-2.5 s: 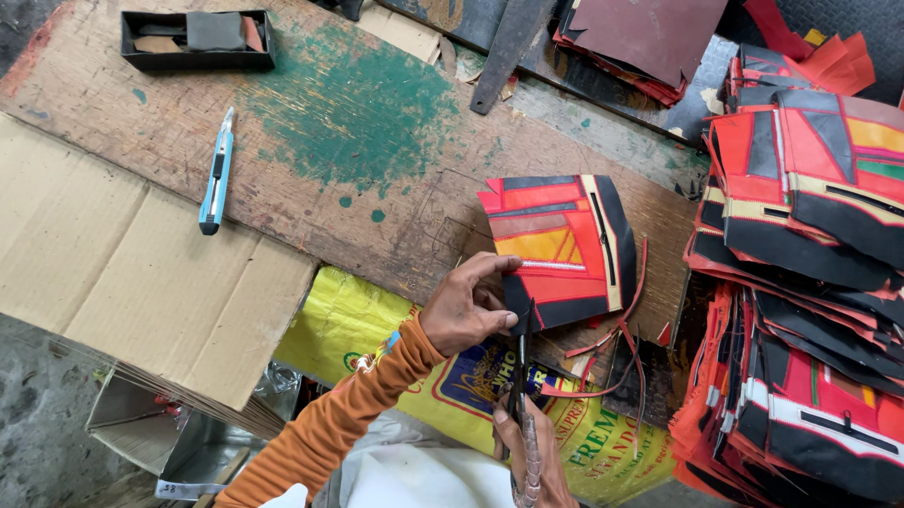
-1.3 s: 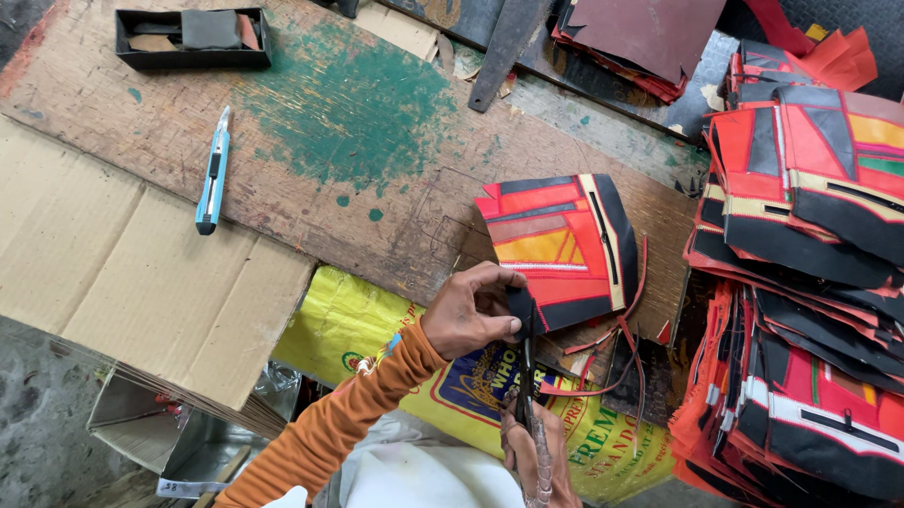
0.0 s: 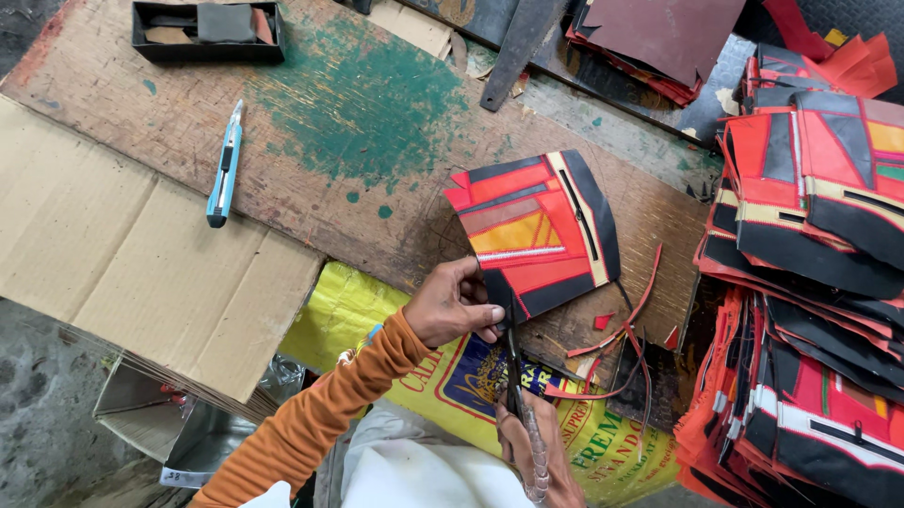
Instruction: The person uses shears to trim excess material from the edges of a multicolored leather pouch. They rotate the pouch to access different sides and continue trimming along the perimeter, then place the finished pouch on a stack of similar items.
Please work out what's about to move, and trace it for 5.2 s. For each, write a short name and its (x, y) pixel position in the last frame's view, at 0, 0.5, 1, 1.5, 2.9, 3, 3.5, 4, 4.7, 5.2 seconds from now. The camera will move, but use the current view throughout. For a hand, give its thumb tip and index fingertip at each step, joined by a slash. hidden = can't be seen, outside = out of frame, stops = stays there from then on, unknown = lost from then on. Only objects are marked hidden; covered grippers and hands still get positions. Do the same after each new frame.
metal shears: (514, 381) (515, 387) (516, 392) (520, 391) (521, 391) (521, 392) (521, 394) (528, 398) stops
left hand: (499, 314)/(510, 281) (504, 323)/(513, 293) (507, 326)/(512, 302) (509, 332)/(516, 305) (514, 340)/(524, 314) (515, 339)/(524, 315) (517, 339)/(524, 317) (522, 322)/(523, 303) stops
right hand: (502, 411)/(500, 419) (504, 422)/(500, 423) (502, 422)/(497, 429) (507, 421)/(501, 426) (504, 419)/(502, 426) (505, 420)/(502, 427) (506, 428)/(501, 434) (509, 426)/(505, 439) (512, 430)/(508, 452) (506, 426)/(501, 441)

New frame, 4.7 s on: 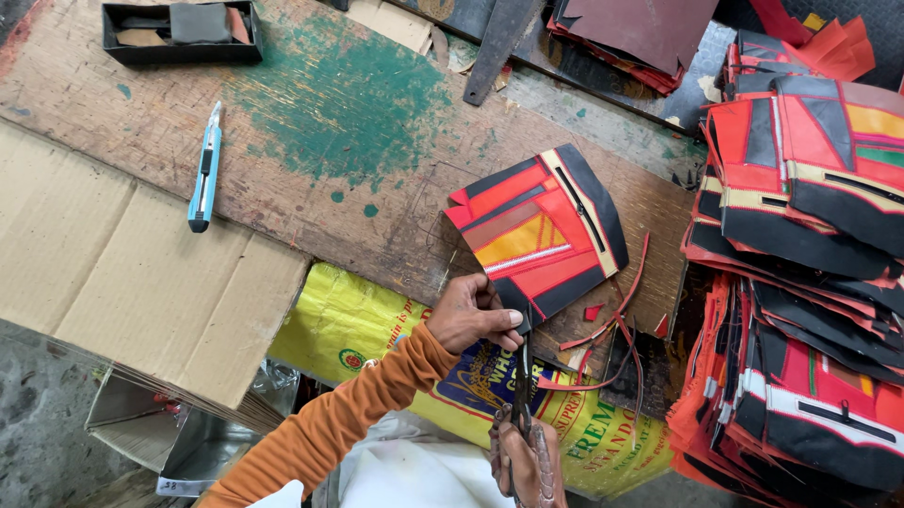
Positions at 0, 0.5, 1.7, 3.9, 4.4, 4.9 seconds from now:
multicolored leather pouch with orange panel: (537, 234) (537, 233) (383, 123) stops
metal shears: (524, 395) (523, 397) (547, 410) hidden hidden hidden
left hand: (514, 317)/(515, 297) (515, 315)/(513, 298) (479, 382)/(481, 341) (516, 160)/(516, 144) (817, 187)/(756, 175) (832, 195)/(794, 163)

